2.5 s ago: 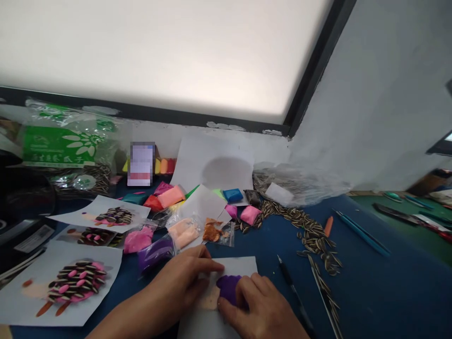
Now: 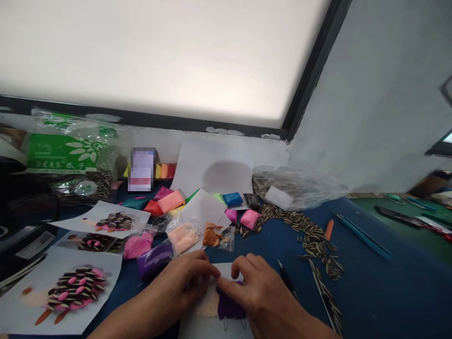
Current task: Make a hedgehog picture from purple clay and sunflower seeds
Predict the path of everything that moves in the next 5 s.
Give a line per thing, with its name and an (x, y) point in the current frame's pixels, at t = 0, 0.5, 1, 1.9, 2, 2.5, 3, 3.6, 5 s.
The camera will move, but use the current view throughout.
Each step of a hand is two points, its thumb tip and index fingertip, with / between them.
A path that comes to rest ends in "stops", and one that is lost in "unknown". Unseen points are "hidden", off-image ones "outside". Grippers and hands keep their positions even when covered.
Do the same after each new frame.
left hand: (200, 282)/(221, 282) (199, 284)/(220, 281) (199, 284)/(222, 281) (198, 284)/(225, 282) (196, 286)/(227, 282) (198, 283)/(228, 282) (193, 290)/(227, 288) stops
right hand: (237, 297)/(221, 288) (234, 302)/(218, 286) (239, 296)/(224, 286) (241, 304)/(232, 302) (238, 303)/(229, 308) (233, 304)/(224, 314) (220, 313)/(229, 330) (222, 320)/(225, 330) (236, 304)/(224, 312)

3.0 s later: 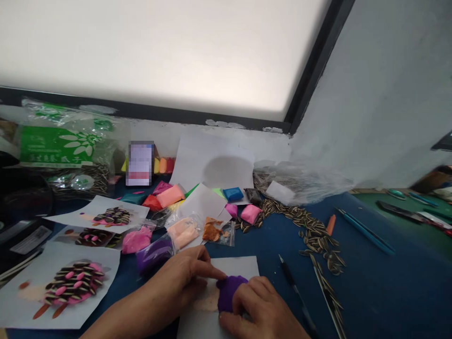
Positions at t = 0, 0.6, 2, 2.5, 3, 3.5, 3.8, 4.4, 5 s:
right hand: (220, 307)/(230, 324) (222, 314)/(226, 324) (236, 300)/(224, 307) (234, 302)/(222, 309) (240, 295)/(226, 294) (241, 295)/(223, 288) (238, 296)/(222, 294) (234, 303)/(221, 310) (239, 302)/(227, 296)

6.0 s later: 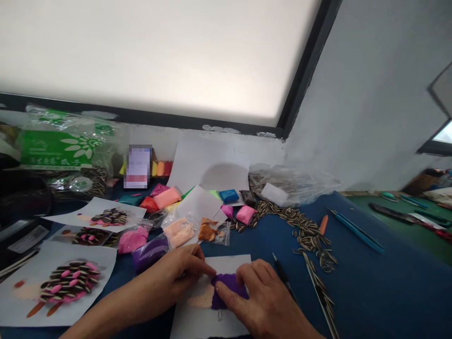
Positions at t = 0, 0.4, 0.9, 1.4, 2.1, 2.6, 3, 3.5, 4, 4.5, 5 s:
left hand: (198, 275)/(219, 283) (196, 275)/(219, 276) (195, 276)/(227, 280) (195, 270)/(226, 278) (194, 275)/(226, 282) (198, 273)/(226, 277) stops
right hand: (234, 292)/(217, 282) (226, 295)/(217, 277) (240, 293)/(227, 289) (240, 301)/(230, 298) (243, 293)/(241, 304) (223, 299)/(234, 300) (232, 293)/(223, 298) (226, 295)/(218, 303) (220, 307)/(217, 318) (243, 299)/(230, 303) (237, 303)/(231, 307)

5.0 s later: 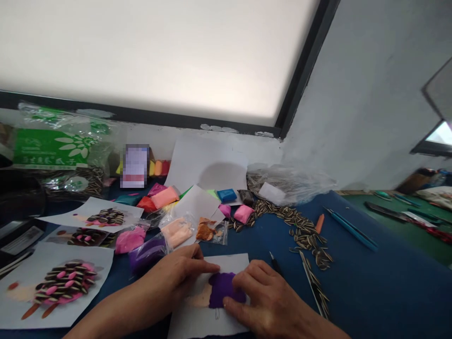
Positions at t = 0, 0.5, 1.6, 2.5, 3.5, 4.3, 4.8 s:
right hand: (234, 301)/(228, 304) (234, 299)/(228, 306) (237, 298)/(233, 286) (240, 297)/(240, 271) (249, 289)/(245, 301) (248, 299)/(239, 284) (242, 288)/(232, 284)

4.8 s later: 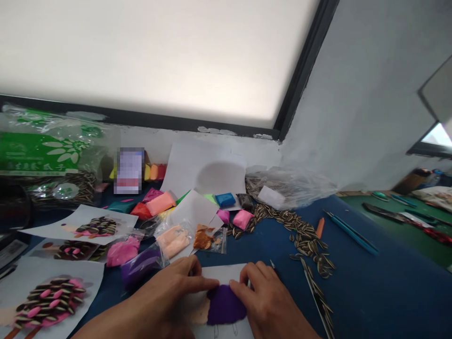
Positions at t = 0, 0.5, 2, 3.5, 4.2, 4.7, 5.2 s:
left hand: outside/(219, 286) (178, 337)/(216, 289) (183, 301)/(214, 292) (193, 313)/(216, 282) (184, 323)/(216, 282) (183, 323)/(216, 283) (198, 279)/(208, 271)
right hand: (242, 300)/(232, 296) (235, 299)/(226, 296) (216, 293)/(209, 291) (229, 329)/(211, 306) (231, 321)/(212, 299) (229, 310)/(213, 291) (246, 311)/(235, 282)

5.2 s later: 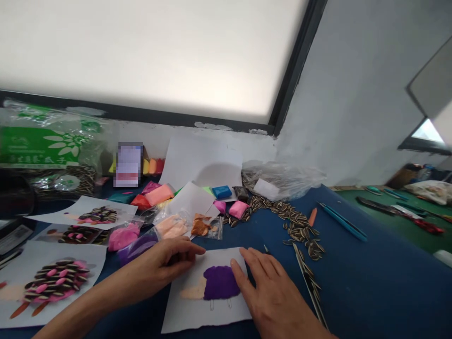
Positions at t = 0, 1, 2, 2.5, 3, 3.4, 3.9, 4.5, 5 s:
left hand: (195, 260)/(205, 255) (187, 272)/(207, 258) (185, 271)/(206, 258) (187, 272)/(205, 260) (189, 269)/(206, 260) (186, 267)/(203, 256) (189, 270)/(206, 262) (184, 274)/(212, 274) (191, 268)/(209, 265)
right hand: (241, 288)/(231, 263) (220, 300)/(207, 271) (236, 311)/(226, 271) (243, 311)/(233, 271) (243, 316)/(223, 285) (244, 301)/(222, 274) (231, 279)/(222, 266) (222, 283)/(210, 267) (228, 283)/(216, 263)

